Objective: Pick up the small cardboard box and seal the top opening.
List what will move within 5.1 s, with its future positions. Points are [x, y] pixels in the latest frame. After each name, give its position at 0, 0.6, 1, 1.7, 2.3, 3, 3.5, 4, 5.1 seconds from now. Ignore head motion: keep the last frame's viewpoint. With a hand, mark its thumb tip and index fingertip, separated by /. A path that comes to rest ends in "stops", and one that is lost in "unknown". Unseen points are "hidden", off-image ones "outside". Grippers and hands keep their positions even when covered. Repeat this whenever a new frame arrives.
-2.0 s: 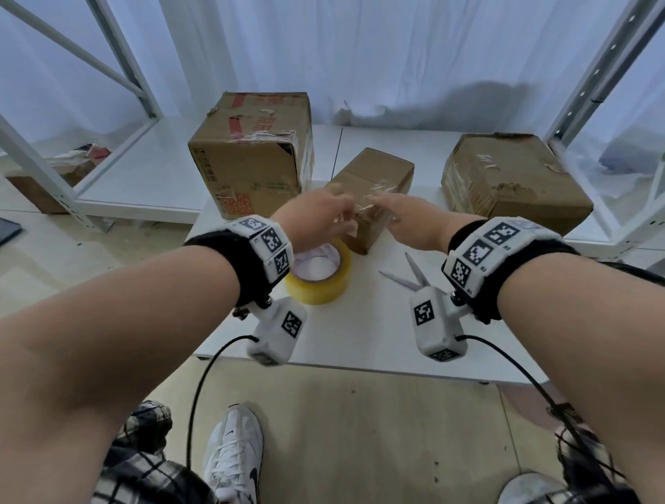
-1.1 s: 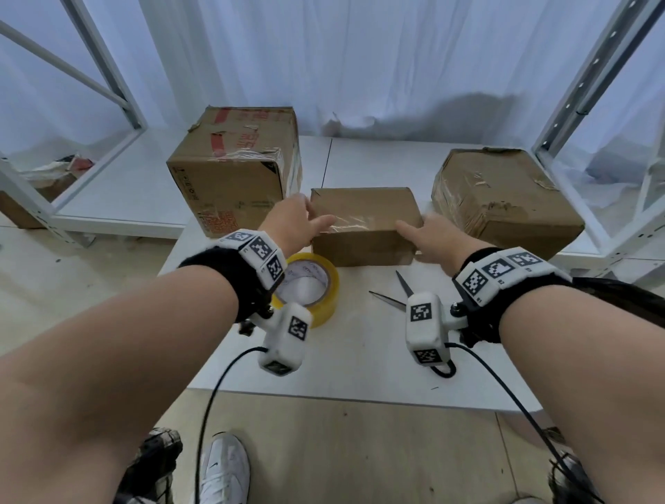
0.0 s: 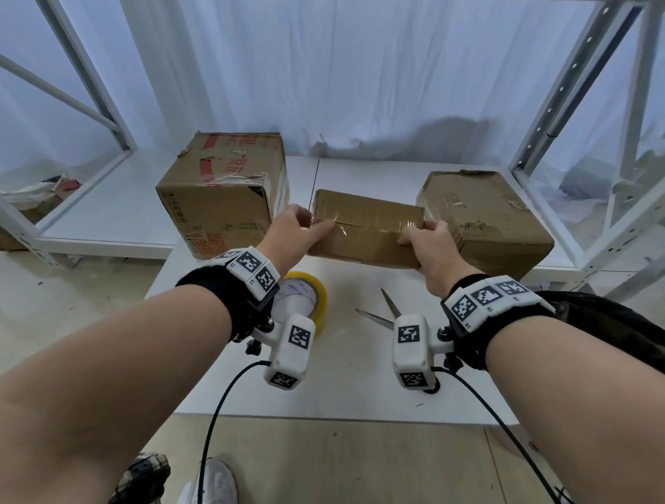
small brown cardboard box: [366, 229] [358, 221] [367, 220] [361, 223] [377, 209] [368, 224] [339, 212] [362, 202] [369, 218]
left hand: [334, 219]/[315, 220] [323, 206]/[331, 194] [348, 208]/[349, 202] [336, 193]/[335, 201] [349, 221]/[347, 208] [340, 193]/[341, 199] [353, 214]/[302, 172] [314, 212]/[311, 184] [324, 252]/[322, 220]
right hand: [398, 237]/[414, 224] [394, 234]/[395, 229] [383, 178]/[378, 218] [387, 203]/[386, 219] [376, 200]/[380, 216] [382, 225]/[398, 200] [346, 216]/[363, 191] [403, 185]/[415, 189] [408, 191]/[406, 196]

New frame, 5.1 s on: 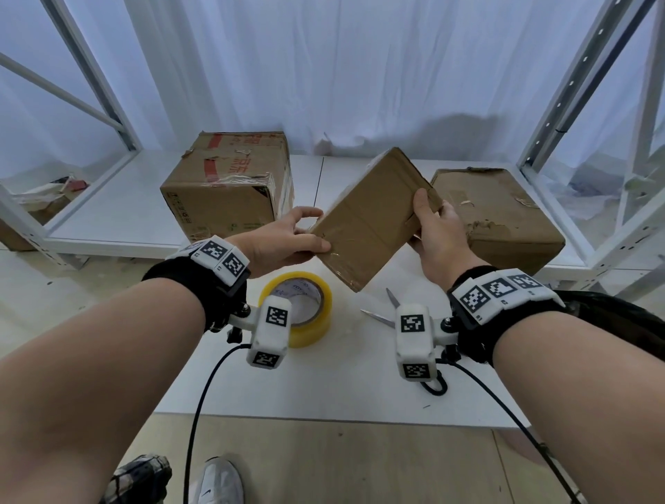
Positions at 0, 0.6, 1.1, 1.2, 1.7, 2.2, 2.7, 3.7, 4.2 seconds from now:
small brown cardboard box: [374, 217] [358, 204] [357, 246] [358, 246] [349, 250] stops
yellowish packing tape roll: [296, 308] [296, 308] [296, 308] [296, 308] [296, 308] [296, 308] [296, 308] [303, 308] [343, 259]
left hand: [329, 252]/[327, 220] [325, 191]/[302, 179] [344, 236]/[341, 215] [352, 238]/[353, 222] [372, 242]/[365, 244] [365, 239]/[357, 240] [371, 244]/[366, 241] [302, 326]/[291, 327] [350, 256]/[349, 260]
right hand: [414, 189]/[412, 194] [408, 213]/[413, 217] [397, 262]/[387, 240] [397, 264]/[388, 249] [391, 242]/[395, 249] [391, 241]/[401, 241] [391, 241]/[403, 242] [374, 302]/[382, 292] [352, 287]/[373, 238]

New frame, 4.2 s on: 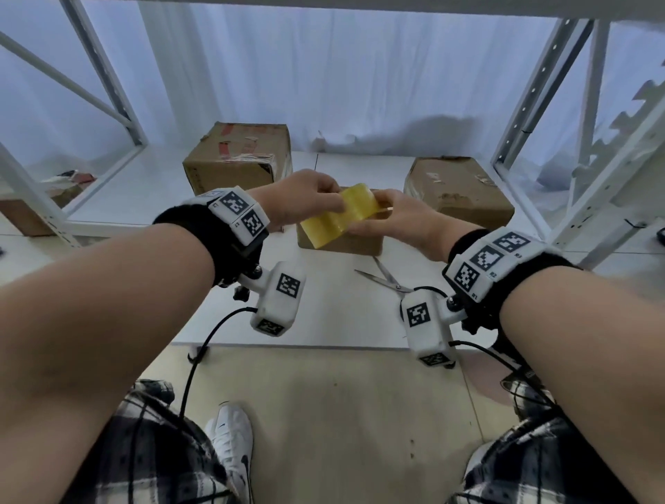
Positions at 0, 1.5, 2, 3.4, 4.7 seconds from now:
yellowish packing tape roll: [340, 215] [345, 223] [335, 219] [349, 223] [311, 243]
left hand: [346, 206]/[345, 211] [377, 210]/[361, 219] [361, 207]/[353, 210] [368, 206]/[362, 212] [358, 226]/[364, 181]
right hand: [347, 228]/[363, 199] [344, 228]/[372, 191] [370, 206]/[359, 190] [375, 191]/[381, 196] [370, 193]/[381, 192]

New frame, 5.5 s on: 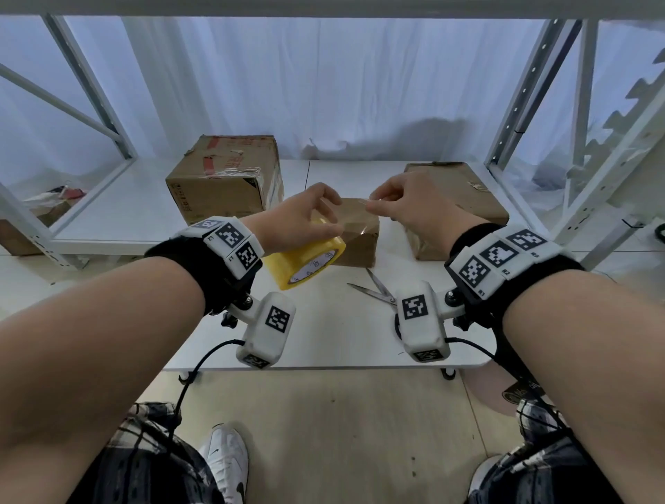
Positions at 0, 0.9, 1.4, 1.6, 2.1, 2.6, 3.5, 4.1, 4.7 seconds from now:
yellowish packing tape roll: [304, 255] [303, 268] [338, 273] [343, 268] [347, 276] [330, 264] [308, 276] [298, 280] [299, 275]
strip of clear tape: [354, 215] [350, 220] [335, 224] [341, 218] [349, 218] [342, 207] [365, 222] [358, 222] [366, 224]
left hand: [344, 228]/[342, 206] [331, 241]/[319, 234] [339, 215]/[330, 198] [347, 207]/[341, 201] [353, 244]/[322, 231] [339, 236]/[336, 226] [336, 245]/[353, 240] [333, 251]/[345, 241] [335, 250]/[354, 252]
right hand: [364, 202]/[370, 198] [357, 194]/[361, 196] [323, 191]/[321, 194] [335, 187]/[336, 190] [338, 188]/[342, 193] [350, 175]/[353, 179] [383, 207]/[388, 209] [371, 198]/[379, 204] [390, 207]/[394, 209]

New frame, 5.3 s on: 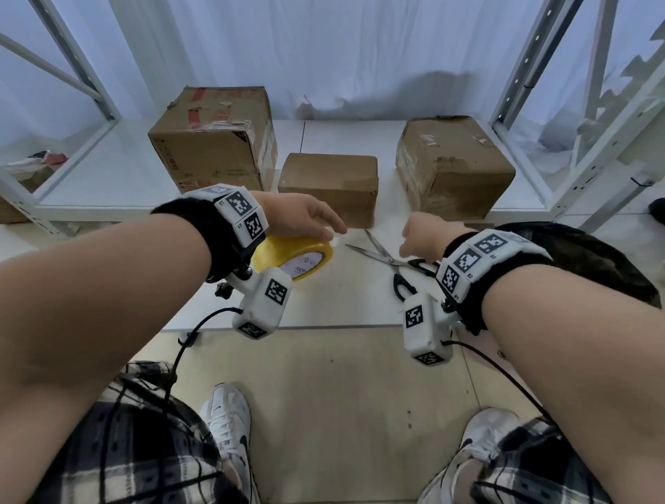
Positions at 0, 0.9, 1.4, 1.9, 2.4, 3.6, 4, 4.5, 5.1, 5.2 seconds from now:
yellowish packing tape roll: [293, 255] [281, 237] [269, 232] [278, 232] [278, 232] [285, 252] [286, 253] [270, 246] [297, 260] [310, 263]
black-handled scissors: [394, 262] [397, 233] [364, 233] [360, 233] [354, 228] [381, 264] stops
strip of clear tape: [359, 219] [348, 171] [331, 170] [341, 171] [344, 177] [358, 214] [348, 243] [347, 220] [364, 226] [363, 217]
left hand: [335, 235]/[349, 234] [319, 203]/[326, 194] [303, 197]/[309, 182] [315, 205]/[324, 190] [316, 209]/[325, 193] [328, 254]/[348, 230] [329, 266]/[349, 252] [309, 249]/[325, 226] [337, 251]/[326, 239] [342, 227]/[329, 223]
right hand: [404, 252]/[412, 253] [379, 244]/[394, 253] [357, 234]/[363, 255] [347, 238]/[353, 247] [343, 242]/[348, 242] [364, 226]/[372, 197] [350, 257]/[337, 243] [366, 215]/[372, 220] [398, 212]/[400, 218] [392, 205]/[393, 210]

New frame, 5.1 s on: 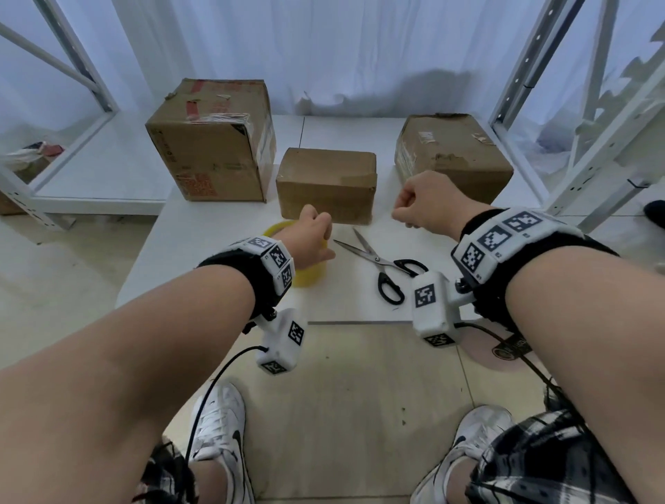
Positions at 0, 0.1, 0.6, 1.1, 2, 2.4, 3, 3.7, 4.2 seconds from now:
strip of clear tape: [362, 221] [361, 213] [360, 166] [354, 167] [356, 173] [356, 167] [354, 172] [356, 177] [355, 181]
left hand: [335, 247]/[324, 234] [340, 222]/[327, 218] [337, 154]/[335, 158] [343, 150]/[336, 148] [337, 162]/[334, 158] [336, 151]/[333, 148] [338, 163]/[333, 170] [341, 169]/[334, 177] [347, 176]/[329, 179]
right hand: [396, 209]/[398, 214] [390, 201]/[391, 206] [386, 155]/[391, 157] [366, 167]/[375, 155] [375, 167]/[382, 175] [376, 158]/[382, 165] [374, 164]/[381, 171] [370, 169]/[380, 176] [363, 174]/[381, 179]

